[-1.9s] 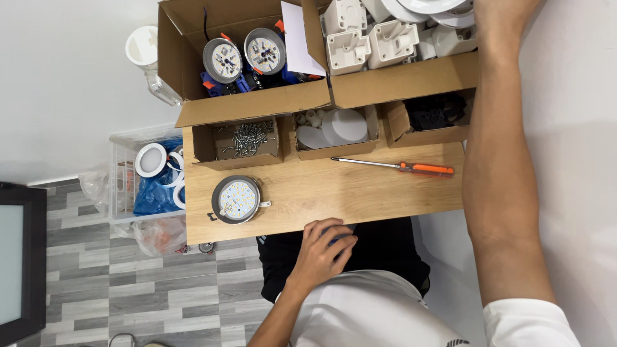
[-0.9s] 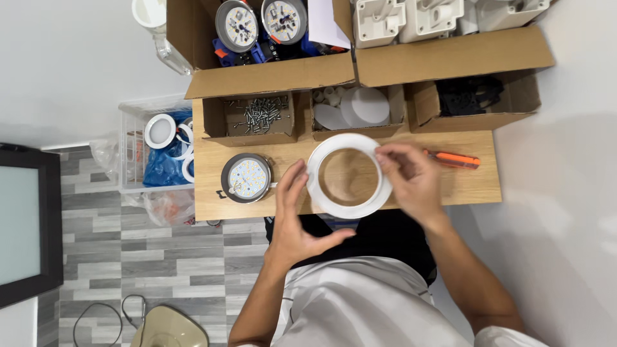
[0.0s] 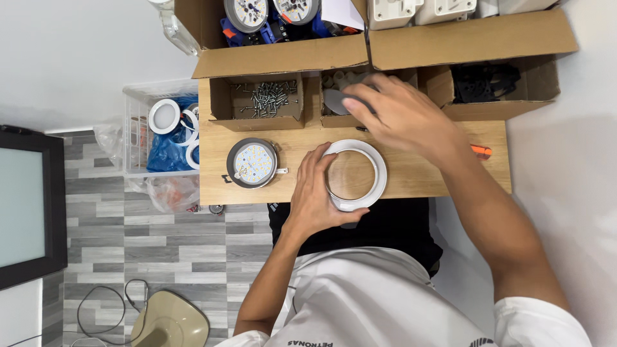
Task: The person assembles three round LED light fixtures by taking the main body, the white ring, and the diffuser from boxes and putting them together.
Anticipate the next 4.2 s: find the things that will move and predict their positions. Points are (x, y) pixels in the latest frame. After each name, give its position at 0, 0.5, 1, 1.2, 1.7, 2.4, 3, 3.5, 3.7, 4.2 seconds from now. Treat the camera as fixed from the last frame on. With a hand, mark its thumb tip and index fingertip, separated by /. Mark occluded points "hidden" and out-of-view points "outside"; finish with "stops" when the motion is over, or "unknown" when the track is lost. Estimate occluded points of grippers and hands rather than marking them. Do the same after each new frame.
large frosted diffuser disc: hidden hidden hidden hidden (408, 85) (356, 175) (351, 175) (353, 172) stops
left hand: (366, 213)/(336, 154) (366, 210)/(335, 157) (366, 209)/(337, 157) (367, 209)/(337, 157) (367, 210)/(339, 158) (367, 206)/(339, 162) (360, 200)/(338, 158) stops
right hand: (351, 103)/(348, 98) (330, 89)/(368, 102) (335, 91)/(370, 100) (346, 92)/(380, 90) (434, 83)/(437, 89) (383, 172)/(389, 166) (383, 172)/(388, 163) (387, 171)/(390, 162) (386, 171)/(390, 162) (377, 175)/(383, 168)

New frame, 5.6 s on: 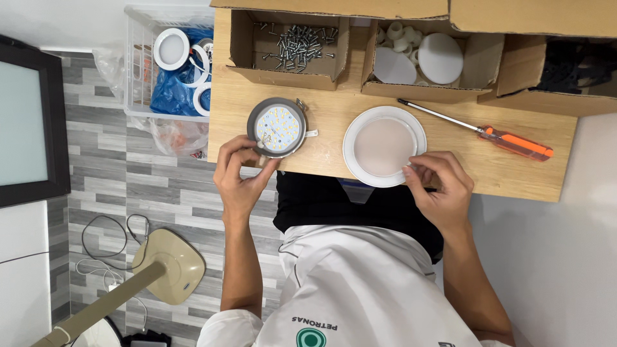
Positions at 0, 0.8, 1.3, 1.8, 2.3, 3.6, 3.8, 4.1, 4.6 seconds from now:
dark grey LED body with white connector: (277, 127) (379, 201) (382, 153) (385, 148) (385, 146) (385, 147) (385, 147) (390, 148) (392, 148)
left hand: (278, 154)/(257, 161) (355, 216)/(341, 190) (359, 161)/(347, 141) (370, 144)/(365, 128) (368, 139)/(367, 126) (371, 141)/(373, 125) (401, 179)/(407, 124) (411, 172)/(411, 119) (412, 168)/(410, 120)
right hand: (406, 163)/(412, 158) (403, 215)/(423, 183) (415, 154)/(426, 146) (407, 149)/(423, 156) (408, 148)/(420, 155) (405, 151)/(423, 155) (403, 152)/(424, 154) (399, 156)/(422, 152) (410, 162)/(429, 142)

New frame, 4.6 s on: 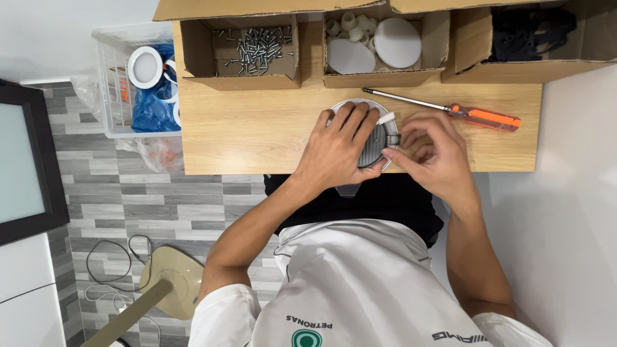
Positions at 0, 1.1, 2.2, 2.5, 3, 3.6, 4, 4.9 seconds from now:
large white trim ring: (361, 138) (390, 172) (394, 172) (382, 173) (366, 161) (358, 149) (356, 159) (360, 163)
large frosted diffuser disc: hidden hidden hidden hidden (369, 163) (357, 149) (355, 161) (359, 165)
dark grey LED body with white connector: (366, 141) (364, 177) (373, 177) (364, 176) (332, 166) (346, 151) (355, 142) hidden
left hand: (388, 159)/(379, 111) (381, 211)/(379, 138) (384, 209)/(382, 142) (372, 206)/(372, 142) (349, 187)/(344, 139) (315, 163)/(319, 135) (320, 165)/(326, 140) (322, 174)/(323, 144)
right hand: (386, 152)/(401, 130) (365, 232)/(400, 124) (381, 223)/(401, 132) (372, 228)/(395, 130) (336, 212)/(369, 130) (389, 163)/(396, 125) (380, 176)/(389, 136) (390, 172)/(393, 134)

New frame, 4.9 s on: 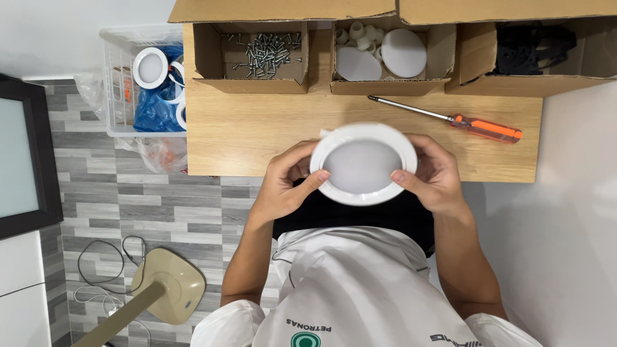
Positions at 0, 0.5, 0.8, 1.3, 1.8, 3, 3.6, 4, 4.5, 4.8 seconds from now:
large white trim ring: (363, 164) (341, 171) (296, 181) (70, 101) (134, 93) hidden (148, 108) stops
large frosted diffuser disc: (362, 167) (341, 172) (294, 183) (70, 101) (134, 93) hidden (148, 108) stops
silver LED body with orange clips: hidden hidden hidden hidden hidden outside outside outside (153, 106) (245, 140)
left hand: (327, 173)/(329, 143) (300, 166)/(303, 143) (249, 176)/(251, 155) (81, 125)/(79, 115) (134, 102)/(143, 99) unknown
right hand: (393, 173)/(398, 136) (371, 191)/(375, 145) (343, 195)/(336, 161) (321, 170)/(317, 160) (321, 156)/(319, 157) (321, 168)/(321, 169) (332, 175)/(330, 168) (331, 175)/(329, 170) (331, 178)/(329, 174) (364, 158)/(364, 146)

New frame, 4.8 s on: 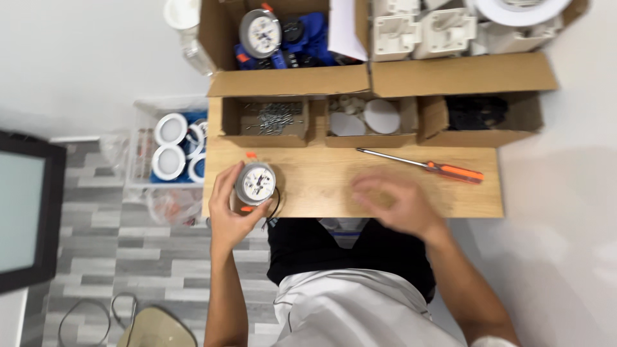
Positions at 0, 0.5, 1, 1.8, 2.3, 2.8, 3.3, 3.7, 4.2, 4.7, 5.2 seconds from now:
small white trim ring: (521, 5) (505, 4) (520, 38) (357, 188) (356, 187) (355, 187) (354, 188) (353, 186) (357, 184) stops
small frosted diffuser disc: (347, 124) (347, 124) (347, 124) (347, 124) (347, 124) (352, 123) (358, 122) (383, 153) (358, 187) stops
left hand: (271, 200)/(240, 160) (279, 198)/(254, 166) (280, 201)/(253, 166) (353, 223)/(348, 201) (351, 216)/(347, 200) (351, 216)/(346, 200) (349, 215)/(344, 203) (347, 215)/(337, 195) (372, 206)/(356, 169) (362, 205)/(349, 170) (362, 206)/(354, 173)
right hand: (355, 196)/(354, 186) (484, 23)/(502, 4) (495, 53)/(508, 45) (363, 216)/(359, 214) (359, 184)/(355, 168) (323, 132)/(336, 144) (353, 119)/(361, 118) (395, 149)/(402, 149) (372, 190)/(377, 182) (388, 183)/(388, 176) (387, 184)/(388, 177)

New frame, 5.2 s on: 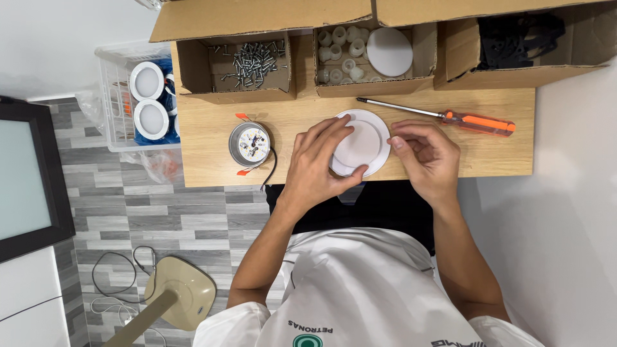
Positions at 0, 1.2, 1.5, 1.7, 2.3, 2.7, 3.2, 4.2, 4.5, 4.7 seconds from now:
silver LED body with orange clips: (250, 144) (250, 144) (250, 144) (250, 144) (291, 166) (347, 168) (349, 140) (353, 139) stops
left hand: (365, 167)/(354, 128) (361, 166)/(354, 157) (322, 173)/(312, 157) (275, 165)/(248, 148) (291, 187)/(264, 162) (328, 179)/(314, 142) (335, 142)/(323, 131) (343, 137)/(345, 121) stops
right hand: (395, 138)/(396, 130) (384, 142)/(387, 136) (382, 145)/(384, 141) (381, 147)/(382, 144) (373, 158)/(376, 149) (363, 181)/(373, 141) (370, 137)/(375, 115) (363, 144)/(364, 119) stops

